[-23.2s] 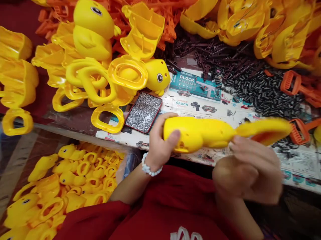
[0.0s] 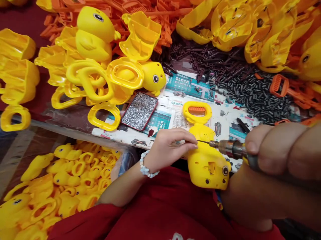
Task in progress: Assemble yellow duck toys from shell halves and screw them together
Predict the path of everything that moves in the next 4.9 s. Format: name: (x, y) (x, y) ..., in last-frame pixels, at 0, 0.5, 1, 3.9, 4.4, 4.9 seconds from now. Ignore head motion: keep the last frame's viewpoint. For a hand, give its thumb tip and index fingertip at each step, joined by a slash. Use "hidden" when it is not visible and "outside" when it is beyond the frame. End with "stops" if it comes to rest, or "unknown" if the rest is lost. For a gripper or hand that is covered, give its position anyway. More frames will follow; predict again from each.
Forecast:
yellow duck toy with loop handle: (205, 152) (206, 152) (204, 143) (199, 142) (199, 143) (180, 123)
gray electric screwdriver: hidden hidden (299, 75) (256, 54) (291, 34) outside
left hand: (197, 145)/(198, 148) (200, 148)/(200, 148) (230, 198)/(225, 171) (222, 199)/(218, 179) (218, 207)/(223, 179) (176, 173)/(187, 183)

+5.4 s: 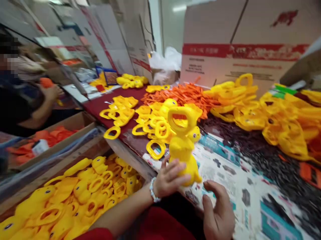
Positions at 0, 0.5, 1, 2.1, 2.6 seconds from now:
yellow duck toy with loop handle: (183, 147) (132, 89) stops
yellow duck shell half: (119, 120) (115, 120) (185, 173) (215, 183) (215, 197)
small dark plastic pin: hidden hidden hidden (225, 138) (219, 160)
left hand: (179, 168)/(186, 167) (134, 106)/(132, 103) (176, 183)/(185, 155) (231, 209)/(229, 189) (233, 217)/(229, 193)

